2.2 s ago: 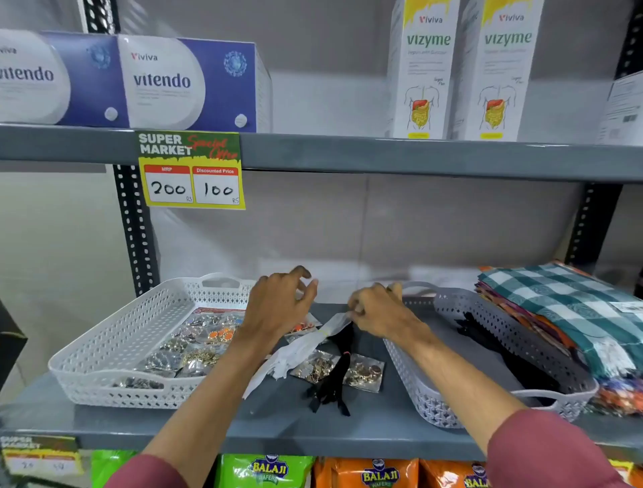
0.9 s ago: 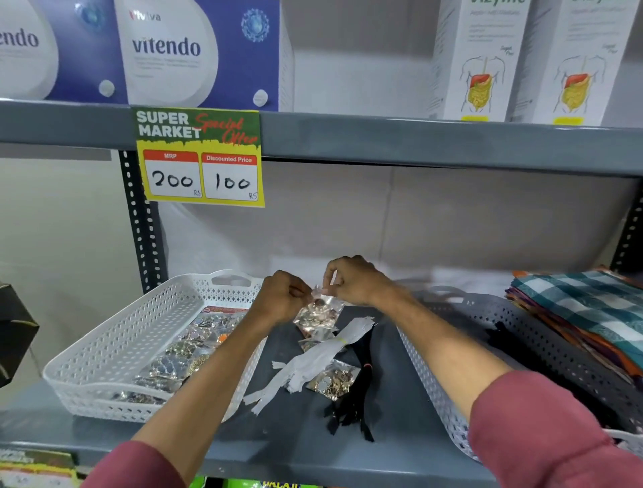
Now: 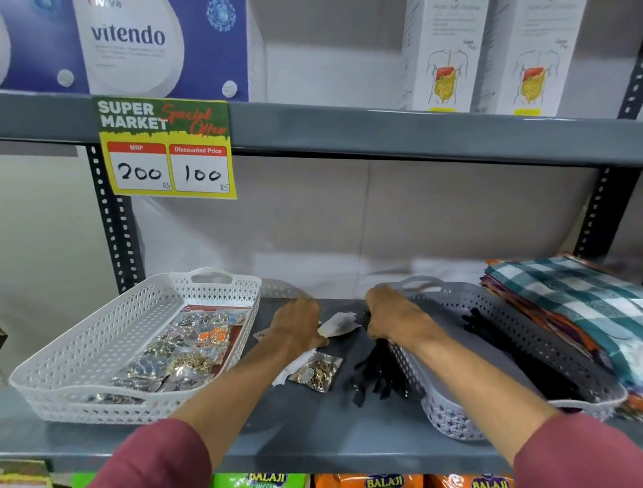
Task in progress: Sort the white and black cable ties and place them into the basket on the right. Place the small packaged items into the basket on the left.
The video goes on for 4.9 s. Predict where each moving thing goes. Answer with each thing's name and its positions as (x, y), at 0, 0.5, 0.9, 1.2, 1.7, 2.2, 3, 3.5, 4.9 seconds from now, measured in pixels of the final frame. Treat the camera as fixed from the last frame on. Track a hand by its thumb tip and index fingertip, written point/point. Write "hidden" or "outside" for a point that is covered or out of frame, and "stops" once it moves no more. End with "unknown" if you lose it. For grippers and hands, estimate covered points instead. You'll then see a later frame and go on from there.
bundle of white ties: (309, 347) (300, 354) (364, 357) (362, 368) (362, 369) (360, 369) (372, 381) (360, 317) (360, 317)
bundle of black ties: (381, 362) (398, 395) (401, 403) stops
clear packet of gold and silver trinkets: (315, 371) (315, 371) (315, 371) (317, 373) (320, 375) (272, 348) (280, 360) (266, 354) (266, 354)
clear packet of metallic trinkets: (262, 335) (262, 335) (262, 335) (262, 335) hidden hidden hidden hidden (186, 310)
clear packet of gold trinkets: (307, 339) (307, 339) (307, 339) (307, 339) (307, 339) (307, 339) (307, 339) (307, 339) (216, 308)
left hand: (326, 342)/(308, 324) (318, 317)/(307, 310) (359, 317)/(344, 315) (359, 331)/(347, 343) (324, 367)/(326, 358) (280, 334)/(286, 321) (305, 342)/(304, 334) (272, 313)/(290, 313) (186, 293)/(193, 297)
right hand: (379, 329)/(376, 320) (373, 330)/(374, 321) (388, 289)/(384, 291) (374, 314)/(375, 323) (349, 317)/(355, 318) (347, 316)/(354, 313) (367, 348)/(371, 350) (308, 324)/(314, 319) (237, 294)/(239, 290)

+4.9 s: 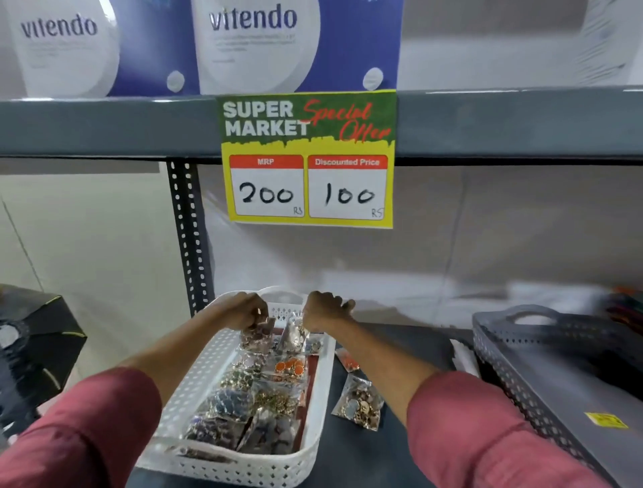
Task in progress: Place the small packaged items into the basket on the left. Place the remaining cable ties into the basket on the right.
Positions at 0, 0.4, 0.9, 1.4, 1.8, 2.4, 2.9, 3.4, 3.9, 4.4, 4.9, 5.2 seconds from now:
bundle of white ties: (465, 360) (465, 360) (465, 360) (465, 360) (465, 360) (465, 360) (491, 442) (475, 452) (451, 445) (437, 429) (519, 375) (578, 400)
bundle of black ties: outside outside outside outside outside outside outside outside (552, 472) outside outside outside
clear packet of gold and silver trinkets: (359, 402) (359, 402) (360, 405) (317, 302) (248, 343) (256, 338) stops
clear packet of orange trinkets: (347, 359) (347, 359) (357, 334) (367, 307) (290, 349) (287, 369) stops
left hand: (257, 315)/(264, 319) (304, 305)/(304, 303) (363, 400)/(385, 394) (303, 306)/(308, 292) (229, 341)/(243, 334) (328, 325)/(319, 315) (472, 377)/(469, 379) (460, 380)/(462, 397) (465, 387)/(438, 396) (450, 372)/(432, 387) (539, 319)/(518, 328) (570, 350)/(557, 343)
right hand: (313, 319)/(313, 314) (346, 309)/(338, 304) (381, 351)/(370, 351) (376, 297)/(371, 298) (308, 332)/(308, 333) (376, 312)/(368, 315) (498, 379)/(483, 364) (500, 410)/(488, 384) (494, 437)/(490, 399) (515, 444)/(484, 391) (613, 324)/(611, 314) (611, 358)/(606, 349)

